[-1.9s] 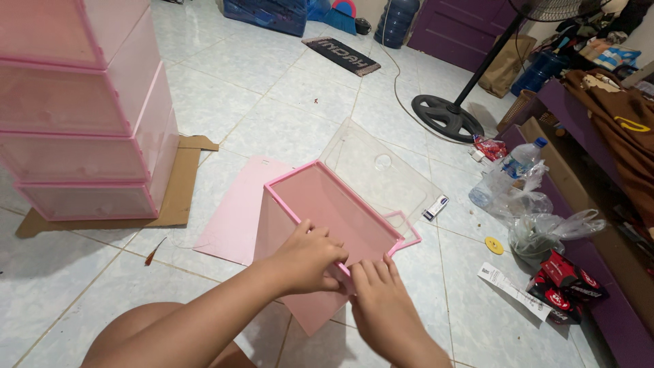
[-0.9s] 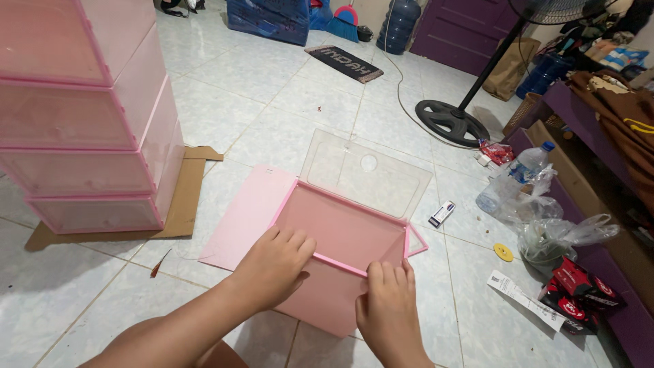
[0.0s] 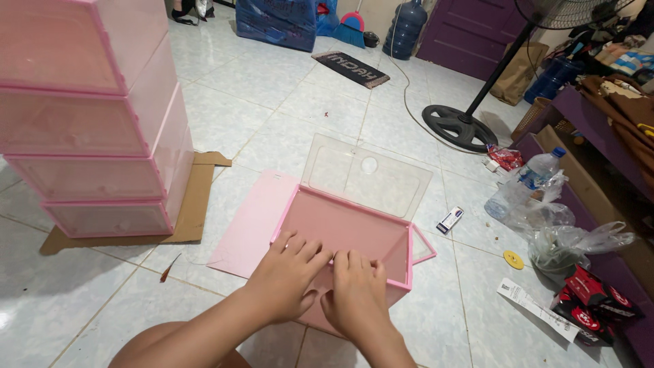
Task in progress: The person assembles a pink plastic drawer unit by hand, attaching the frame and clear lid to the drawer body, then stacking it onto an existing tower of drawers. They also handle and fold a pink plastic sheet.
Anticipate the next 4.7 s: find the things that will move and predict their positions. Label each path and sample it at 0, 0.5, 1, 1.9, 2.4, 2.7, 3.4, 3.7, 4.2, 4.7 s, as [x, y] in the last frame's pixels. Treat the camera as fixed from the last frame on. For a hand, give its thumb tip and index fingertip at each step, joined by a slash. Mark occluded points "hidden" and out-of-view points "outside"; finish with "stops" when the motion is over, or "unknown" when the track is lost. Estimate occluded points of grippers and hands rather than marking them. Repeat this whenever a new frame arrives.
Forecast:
pink plastic drawer box with clear lid: [339, 245] [339, 262] [339, 257] [350, 249] [343, 240] [344, 234] [342, 273] [344, 276] stops
left hand: [311, 293]/[326, 252] [328, 288]/[312, 267] [371, 314]/[350, 297] [331, 284]/[355, 274] [358, 311]/[354, 279] [353, 305]/[353, 284] [333, 234]/[320, 188] [325, 210]/[313, 204] [307, 204]/[303, 210] [298, 227]/[289, 211]
right hand: [331, 293]/[335, 263] [363, 306]/[378, 291] [367, 337]/[377, 286] [374, 309]/[374, 272] [373, 300]/[393, 275] [371, 281]/[370, 262] [412, 275]/[398, 263] [414, 248]/[403, 241] [400, 247]/[395, 246] [402, 248]/[397, 246]

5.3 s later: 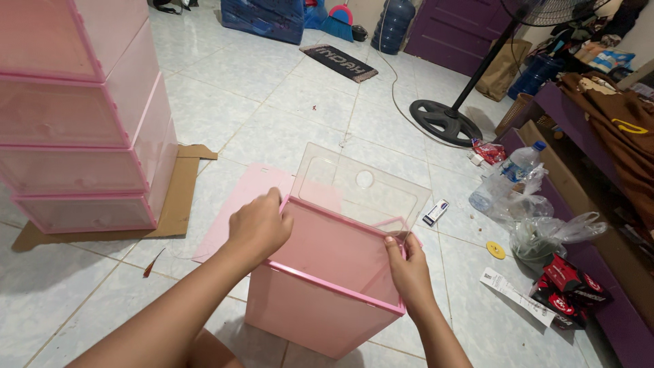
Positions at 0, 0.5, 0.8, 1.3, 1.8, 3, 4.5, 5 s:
pink plastic drawer box with clear lid: [329, 269] [329, 266] [330, 265] [339, 260] [350, 251] [349, 245] [360, 278] [360, 278]
left hand: [285, 213]/[274, 210] [278, 223]/[272, 219] [277, 226]/[275, 203] [285, 241]/[280, 204] [311, 267]/[300, 247] [305, 246]/[303, 241] [315, 232]/[318, 220] [317, 228]/[316, 219]
right hand: [389, 238]/[387, 240] [387, 235]/[395, 234] [340, 276]/[347, 250] [347, 284]/[339, 276] [374, 310]/[353, 276] [308, 283]/[316, 265] [405, 254]/[418, 239] [417, 251]/[431, 239]

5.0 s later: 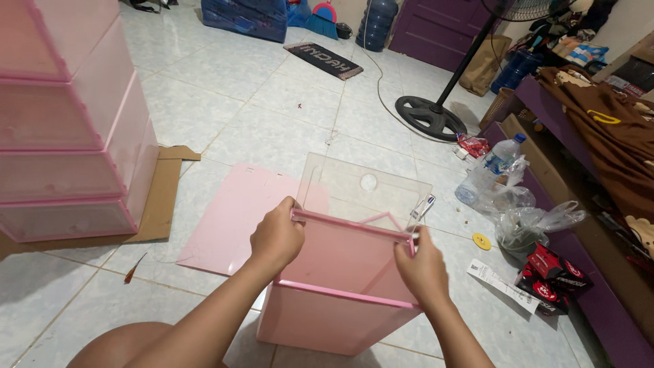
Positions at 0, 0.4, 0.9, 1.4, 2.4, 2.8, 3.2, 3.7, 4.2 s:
left hand: [297, 225]/[296, 217] [296, 225]/[295, 216] [338, 317]/[335, 296] [325, 303]/[331, 299] [332, 286]/[318, 286] [320, 274]/[317, 233] [246, 210]/[259, 219] [322, 243]/[299, 207] [324, 249]/[308, 210]
right hand: [397, 246]/[412, 233] [380, 258]/[422, 227] [386, 256]/[394, 234] [356, 308]/[349, 285] [384, 248]/[407, 228] [438, 212]/[440, 203] [418, 247]/[403, 249] [366, 263]/[385, 229] [359, 269]/[376, 231]

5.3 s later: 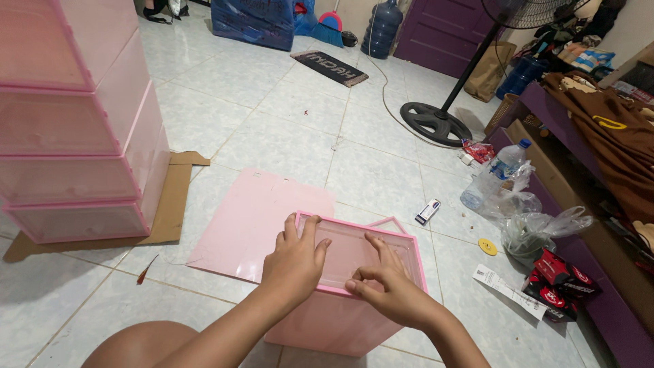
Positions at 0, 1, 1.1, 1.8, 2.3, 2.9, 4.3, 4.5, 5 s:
pink plastic drawer box with clear lid: [343, 280] [350, 280] [357, 265] [395, 162] [398, 148] [368, 243] [325, 256] [323, 254] [318, 258]
left hand: [328, 243]/[314, 219] [313, 228]/[291, 208] [312, 218]/[299, 201] [317, 222]/[317, 206] [316, 203]/[315, 191] [308, 208]/[294, 159] [278, 201]/[277, 193] stops
right hand: [350, 289]/[350, 288] [415, 265]/[411, 257] [425, 259]/[420, 249] [423, 276]/[451, 270] [432, 264]/[464, 254] [442, 256]/[454, 223] [370, 237]/[395, 219] [326, 221]/[345, 197] [303, 228]/[322, 198]

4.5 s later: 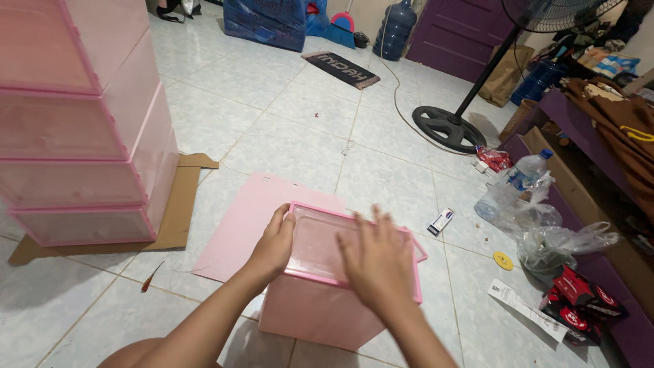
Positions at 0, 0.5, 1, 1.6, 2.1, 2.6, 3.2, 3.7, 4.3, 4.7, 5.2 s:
pink plastic drawer box with clear lid: [335, 271] [329, 275] [330, 279] [335, 277] [338, 282] [327, 281] [329, 283] [335, 283] [344, 268] [366, 182] outside
left hand: [289, 216]/[287, 207] [287, 214]/[284, 206] [284, 229]/[279, 219] [360, 299]/[354, 272] [327, 301]/[332, 281] [314, 302]/[329, 274] [334, 312]/[327, 274] [336, 307]/[330, 267] [285, 220]/[284, 229] [272, 162]/[284, 159] [116, 28]/[182, 51]
right hand: [340, 237]/[360, 211] [316, 244]/[336, 212] [363, 251]/[370, 225] [392, 259]/[391, 237] [382, 274]/[396, 247] [393, 275]/[399, 252] [372, 320]/[400, 252] [373, 317]/[421, 251] [392, 305]/[428, 263] [410, 265]/[479, 202] [410, 181]/[448, 134]

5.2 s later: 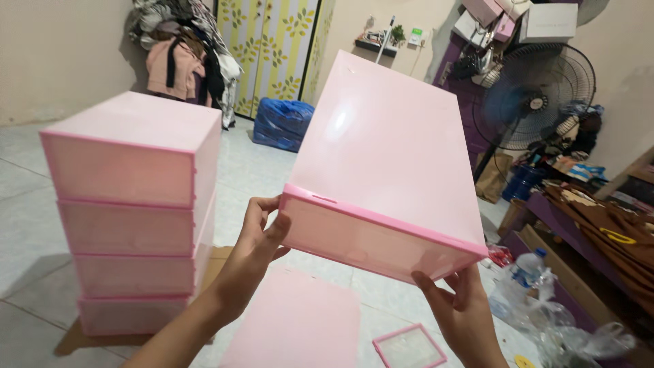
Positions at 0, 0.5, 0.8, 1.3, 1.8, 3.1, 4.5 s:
pink plastic drawer box with clear lid: [383, 179] [270, 123] [196, 120] [145, 99] [155, 104] [170, 103] [140, 98]
left hand: [284, 214]/[287, 205] [176, 147]/[177, 125] [95, 124]/[96, 106] [53, 105]/[50, 93] [62, 117]/[78, 114] [77, 123]/[85, 119] [71, 128]/[61, 115]
right hand: [421, 280]/[443, 246] [315, 212]/[350, 166] [247, 182]/[273, 162] [211, 145]/[236, 117] [213, 156]/[231, 148] [230, 158]/[234, 158] [189, 175]/[215, 130]

